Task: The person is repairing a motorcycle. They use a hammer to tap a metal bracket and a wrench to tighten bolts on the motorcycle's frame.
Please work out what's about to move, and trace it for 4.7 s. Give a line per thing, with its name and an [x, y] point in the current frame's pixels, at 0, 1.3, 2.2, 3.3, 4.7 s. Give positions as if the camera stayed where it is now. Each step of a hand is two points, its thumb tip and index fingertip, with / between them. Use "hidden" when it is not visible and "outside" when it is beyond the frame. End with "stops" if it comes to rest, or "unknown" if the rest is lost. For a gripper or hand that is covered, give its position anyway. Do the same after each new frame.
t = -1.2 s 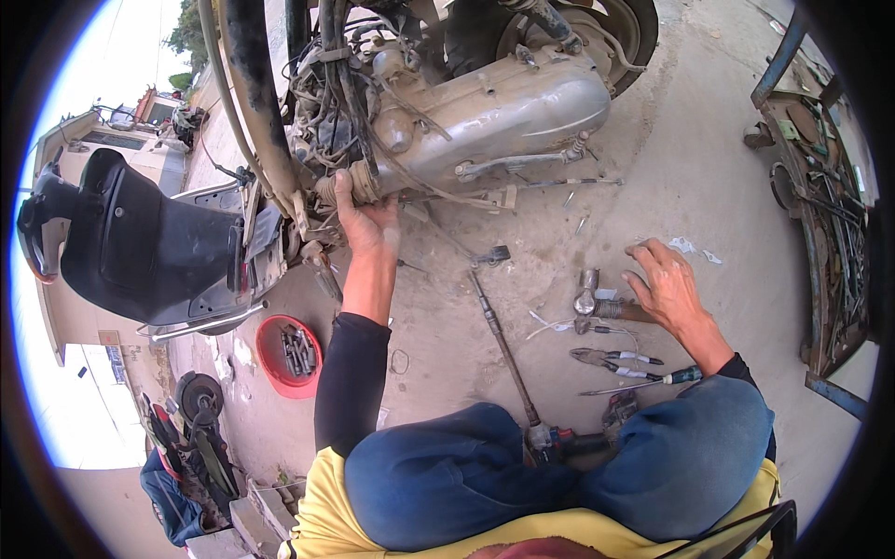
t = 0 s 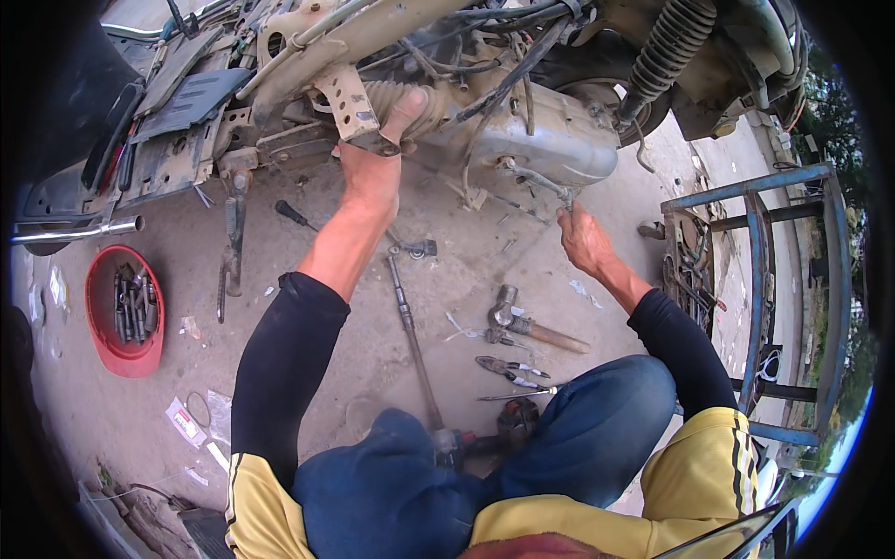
silver scooter engine with ribbed air duct: [517, 129] [522, 134] [526, 135] [541, 137] [563, 136]
left hand: [419, 99]/[391, 93] [402, 99]/[376, 89] [402, 97]/[373, 84] [440, 167]/[426, 137] [472, 174]/[450, 138]
right hand: [558, 209]/[568, 221] [571, 211]/[578, 226] [568, 213]/[570, 224] [596, 205]/[604, 224] [604, 215]/[614, 233]

